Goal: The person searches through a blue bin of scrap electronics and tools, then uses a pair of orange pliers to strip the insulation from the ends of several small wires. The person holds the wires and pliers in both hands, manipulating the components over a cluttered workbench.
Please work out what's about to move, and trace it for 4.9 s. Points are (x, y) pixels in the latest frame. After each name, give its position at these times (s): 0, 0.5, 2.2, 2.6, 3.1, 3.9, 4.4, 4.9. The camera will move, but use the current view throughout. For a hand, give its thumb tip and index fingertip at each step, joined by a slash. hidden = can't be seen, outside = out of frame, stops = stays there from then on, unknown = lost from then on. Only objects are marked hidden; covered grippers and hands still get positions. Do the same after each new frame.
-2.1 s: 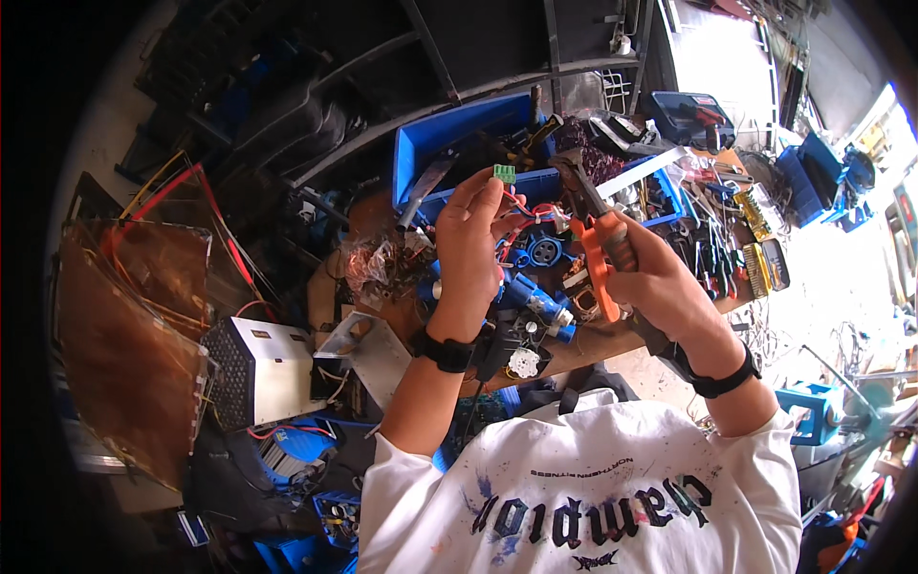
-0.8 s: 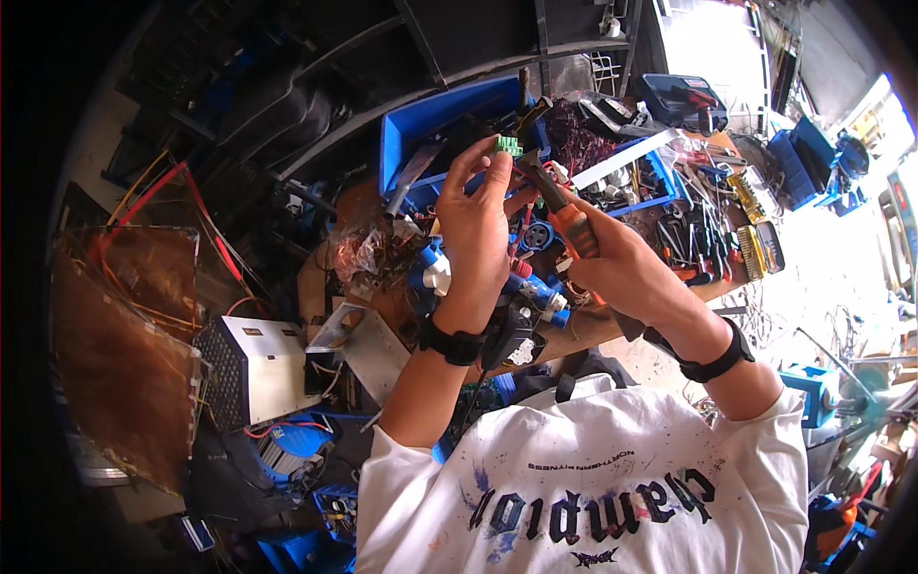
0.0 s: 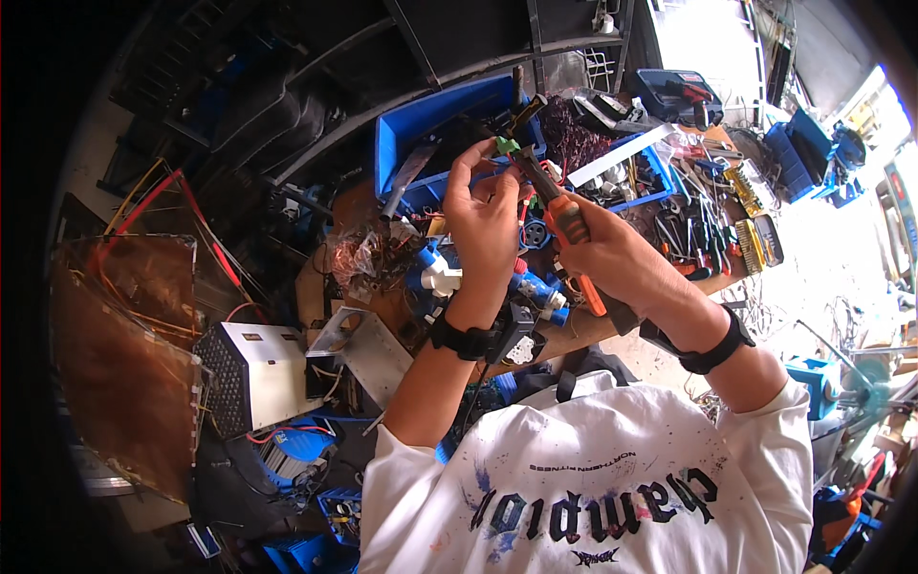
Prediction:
orange and grey pliers: (567, 227) (570, 225) (549, 225) (549, 222) (563, 223) (575, 225) (570, 203) (552, 188)
wire bundle with green connector: (512, 164) (515, 156) (513, 182) (507, 176) (506, 176) (512, 183) (532, 208) (533, 241)
left hand: (513, 170)/(495, 142) (525, 170)/(517, 162) (516, 192)/(511, 192) (505, 186)/(512, 187) (502, 183)/(511, 185) (527, 195)/(514, 191) (571, 259)/(537, 210) (565, 241)/(536, 225)
right hand: (563, 256)/(547, 198) (570, 258)/(546, 215) (534, 242)/(542, 232) (532, 243)/(539, 228) (549, 242)/(542, 231) (554, 223)/(557, 232) (559, 187)/(560, 204) (533, 192)/(528, 183)

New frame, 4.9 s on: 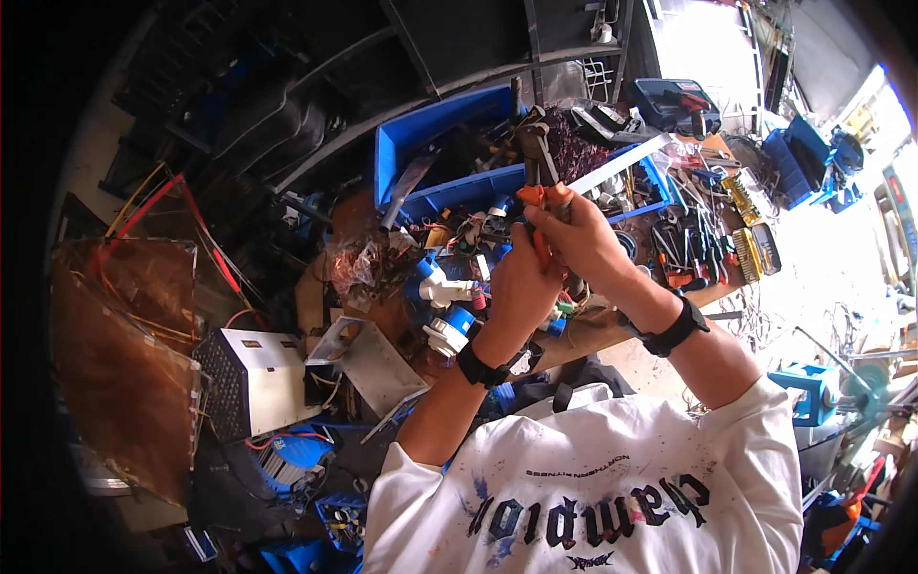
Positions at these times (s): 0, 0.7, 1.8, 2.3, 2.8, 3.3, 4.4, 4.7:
orange and grey pliers: (546, 204) (544, 224) (570, 219) (560, 236) (555, 246) (554, 245) (554, 256) (559, 250)
wire bundle with green connector: (529, 255) (529, 296) (495, 230) (490, 212) (494, 208) (486, 203) (497, 195) (493, 197)
left hand: (560, 255)/(532, 240) (527, 268)/(510, 240) (486, 227)/(498, 233) (484, 217)/(496, 201) (477, 203)/(492, 193) (478, 202)/(471, 193) (490, 191)/(503, 184) (486, 190)/(498, 188)
right hand: (528, 208)/(523, 198) (541, 235)/(543, 233) (594, 257)/(559, 175) (591, 285)/(541, 202) (591, 292)/(537, 215) (584, 280)/(533, 213) (576, 300)/(545, 248) (579, 293)/(546, 243)

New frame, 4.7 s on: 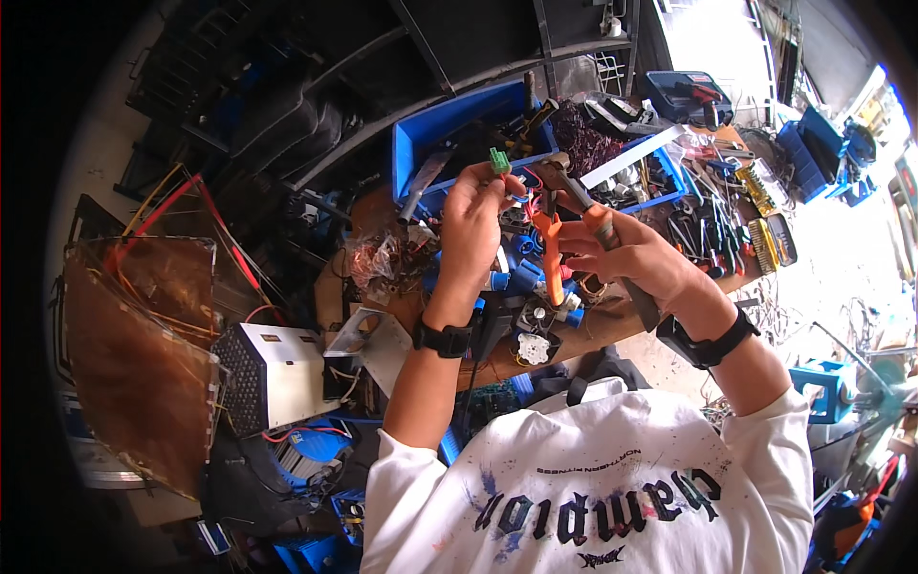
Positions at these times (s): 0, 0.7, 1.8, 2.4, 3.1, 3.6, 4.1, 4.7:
orange and grey pliers: (574, 230) (571, 237) (567, 238) (563, 238) (561, 236) (557, 232) (556, 220) (553, 212)
wire bundle with green connector: (508, 179) (513, 190) (525, 190) (521, 189) (524, 190) (524, 189) (527, 172) (529, 161)
left hand: (501, 173)/(513, 171) (498, 160)/(518, 175) (511, 162)/(523, 178) (505, 166)/(520, 164) (507, 173)/(521, 164) (509, 166)/(522, 157) (534, 240)/(507, 216) (598, 291)/(535, 212)
right hand: (593, 271)/(560, 223) (581, 270)/(554, 216) (580, 265)/(552, 224) (570, 266)/(548, 235) (576, 265)/(547, 233) (568, 249)/(543, 228) (567, 236)/(543, 212) (552, 222)/(541, 203)

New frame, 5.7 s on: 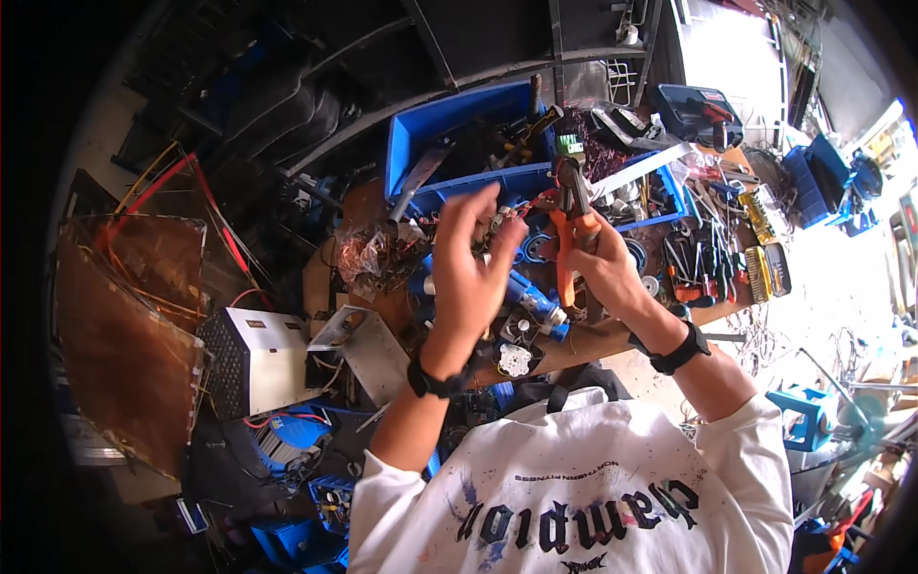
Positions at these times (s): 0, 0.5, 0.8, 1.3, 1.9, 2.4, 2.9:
orange and grey pliers: (577, 230) (569, 247) (568, 250) (560, 249) (573, 249) stops
wire bundle with green connector: (562, 166) (549, 181) (546, 188) (533, 187) (536, 187) stops
left hand: (528, 233)/(503, 192) (540, 159)/(553, 149) (538, 167)/(546, 159) (523, 165)/(527, 163) (523, 164)/(527, 162) (529, 165)/(534, 163) (531, 165)/(534, 164)
right hand: (565, 254)/(554, 218) (564, 278)/(553, 226) (560, 276)/(554, 230) (547, 268)/(545, 241) (564, 271)/(557, 245) (571, 273)/(567, 238) (568, 272)/(568, 234)

